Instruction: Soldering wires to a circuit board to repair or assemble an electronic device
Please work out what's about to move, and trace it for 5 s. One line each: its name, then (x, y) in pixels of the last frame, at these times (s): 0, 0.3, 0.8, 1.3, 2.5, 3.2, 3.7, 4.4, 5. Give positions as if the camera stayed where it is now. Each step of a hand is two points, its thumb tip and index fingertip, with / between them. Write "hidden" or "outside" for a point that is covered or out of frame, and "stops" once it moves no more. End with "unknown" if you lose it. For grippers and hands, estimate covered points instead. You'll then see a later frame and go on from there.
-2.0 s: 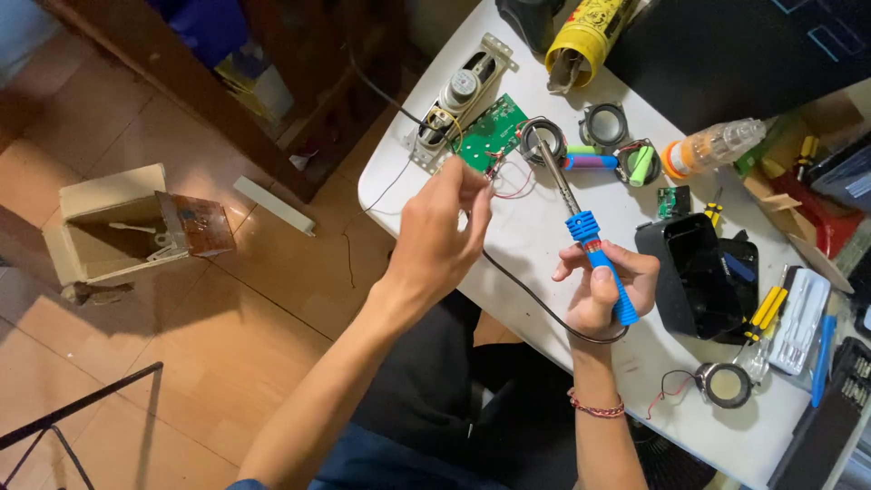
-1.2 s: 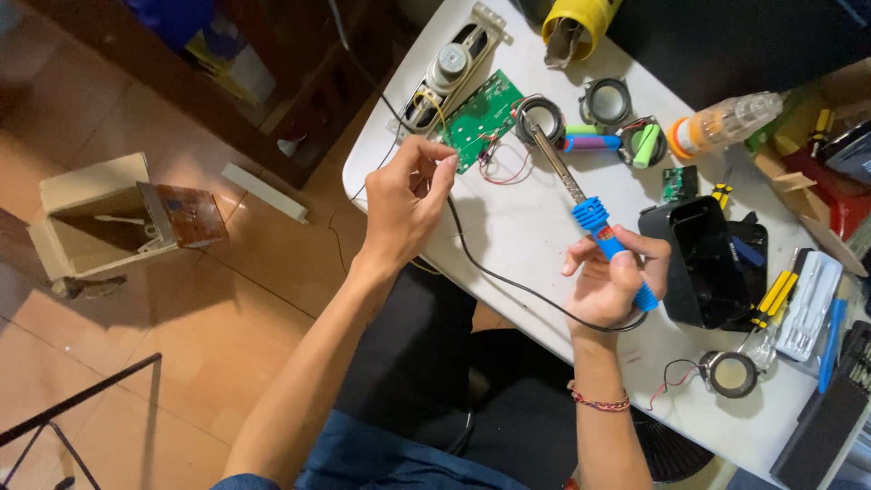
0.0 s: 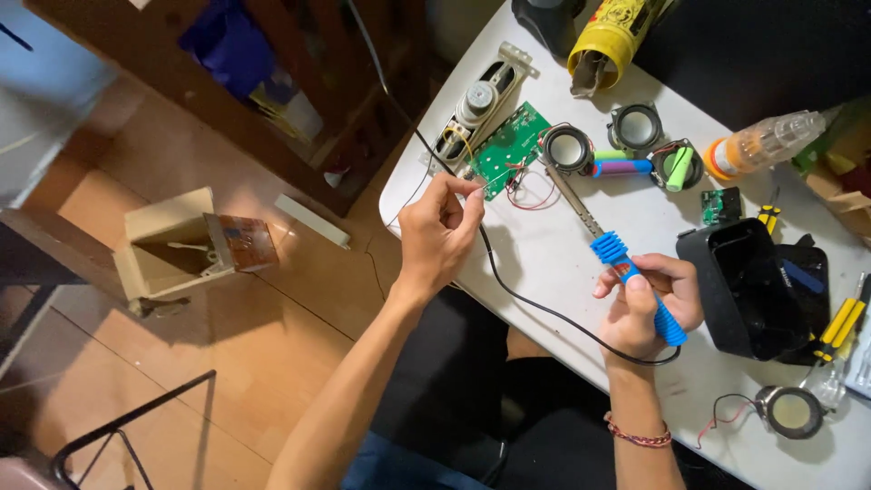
blue-handled soldering iron: (608, 248) (600, 250) (594, 249) (592, 248) (586, 249) stops
right hand: (635, 272)/(638, 265) (624, 275)/(627, 269) (614, 274)/(621, 267) (604, 278)/(617, 265) (592, 285)/(607, 270) (587, 289)/(604, 273) stops

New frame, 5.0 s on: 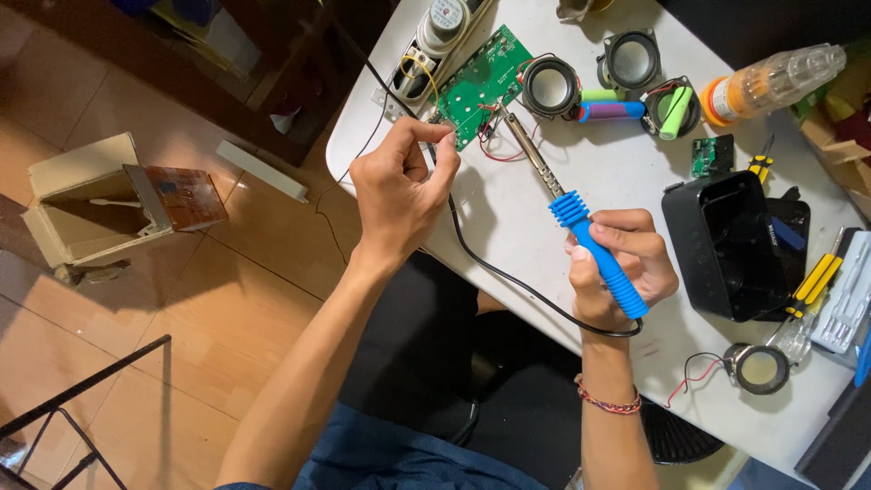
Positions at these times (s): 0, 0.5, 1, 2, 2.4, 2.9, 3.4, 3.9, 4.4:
blue-handled soldering iron: (569, 208) (571, 208) (567, 209) (567, 213) (566, 213) (565, 213) (578, 205) (577, 193) (571, 199)
right hand: (568, 252)/(590, 231) (573, 253)/(594, 234) (567, 252)/(587, 229) (566, 250)/(587, 234) (568, 251)/(587, 237) (566, 252)/(586, 238) (600, 249)/(596, 230) (598, 226)/(612, 208) (585, 235)/(598, 225)

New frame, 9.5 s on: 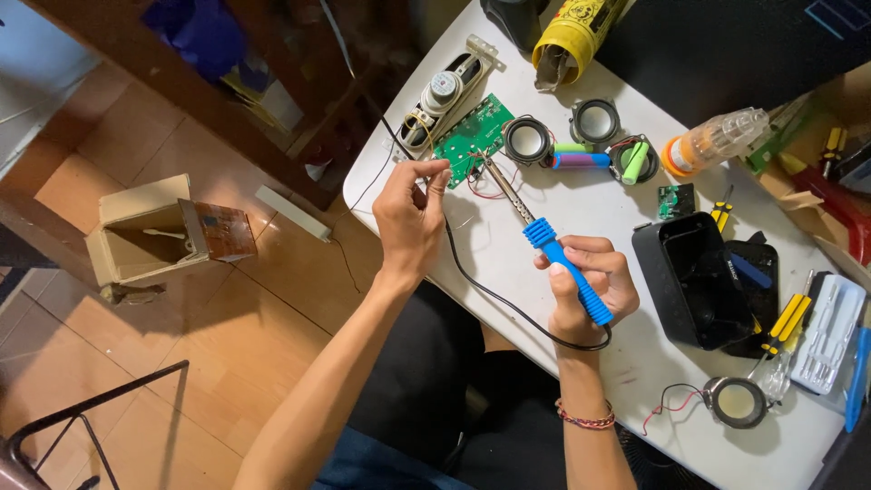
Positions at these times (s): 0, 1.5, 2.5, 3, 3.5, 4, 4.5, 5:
blue-handled soldering iron: (539, 233) (537, 234) (534, 233) (538, 232) (536, 232) (547, 226) (528, 207) (473, 177)
thin solder wire: (456, 161) (451, 152) (447, 163) (435, 161) (447, 164) (448, 169) (467, 182) (460, 191)
left hand: (444, 169)/(445, 164) (434, 166)/(446, 152) (435, 166)/(433, 169) (424, 169)/(428, 167) (425, 173)/(436, 163) (431, 176)/(438, 168) (443, 184)/(451, 179) (454, 197)/(455, 197)
right hand: (554, 262)/(564, 254) (556, 265)/(566, 254) (553, 265)/(564, 260) (556, 260)/(566, 259) (553, 258)/(563, 258) (562, 254)/(573, 251) (510, 262)/(510, 250) (461, 217)/(456, 224)

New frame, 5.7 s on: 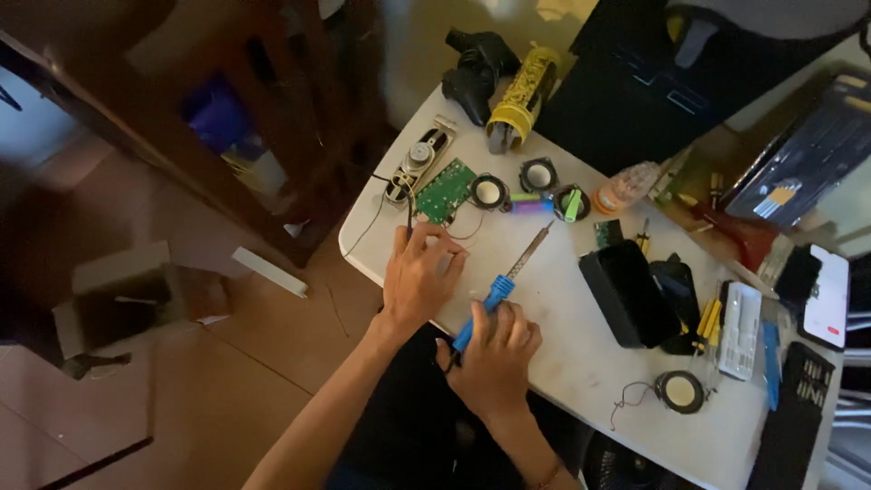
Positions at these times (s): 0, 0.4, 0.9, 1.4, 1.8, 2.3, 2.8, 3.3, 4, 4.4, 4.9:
blue-handled soldering iron: (501, 287) (501, 290) (524, 295) stops
left hand: (459, 249)/(454, 252) (464, 262)/(458, 254) (460, 256)/(446, 229) (395, 239)/(394, 229) (234, 160)/(234, 144) (111, 10)/outside outside outside (96, 2)/outside (198, 101)/(129, 31) (485, 295)/(501, 283)
right hand: (439, 337)/(477, 302) (466, 349)/(482, 297) (508, 371)/(500, 305) (438, 254)/(406, 208) (242, 62)/(207, 7) outside outside outside outside (358, 65)/(354, 31) (529, 277)/(536, 255)

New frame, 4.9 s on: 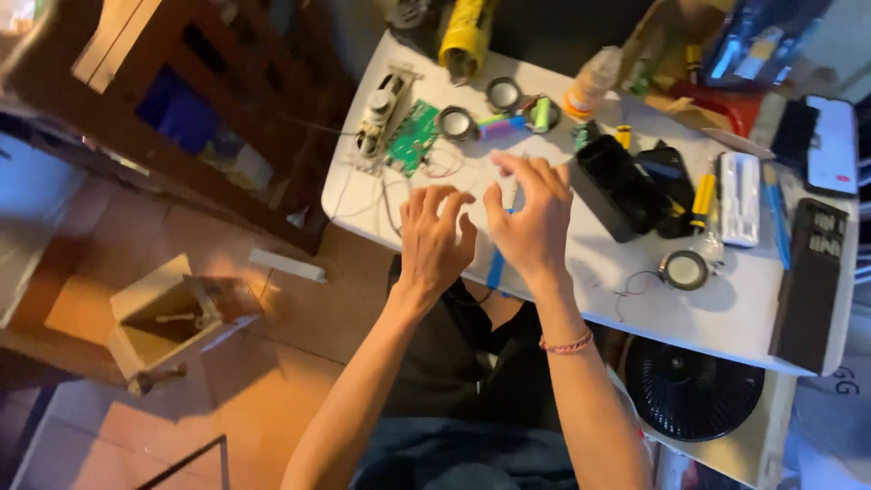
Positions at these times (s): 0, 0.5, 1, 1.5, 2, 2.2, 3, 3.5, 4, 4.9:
blue-handled soldering iron: (509, 218) (512, 220) (523, 218) (509, 216) (525, 200) (521, 205) (497, 189) (496, 191) (489, 192) (484, 193)
thin solder wire: hidden hidden hidden hidden (459, 185) (452, 183) (411, 161) (394, 150) stops
left hand: (460, 219)/(469, 201) (477, 223)/(489, 214) (471, 218)/(482, 211) (477, 230)/(478, 222) (446, 190)/(457, 190) (439, 187)/(450, 185) (408, 167)/(408, 172) (388, 156)/(389, 164) stops
right hand: (491, 186)/(491, 162) (502, 247)/(525, 224) (518, 243)/(503, 239) (527, 243)/(492, 238) (496, 249)/(509, 231) (529, 235)/(512, 228) (508, 211)/(522, 206) (524, 198)/(528, 201) (505, 206)/(517, 202) (501, 211)/(511, 205)

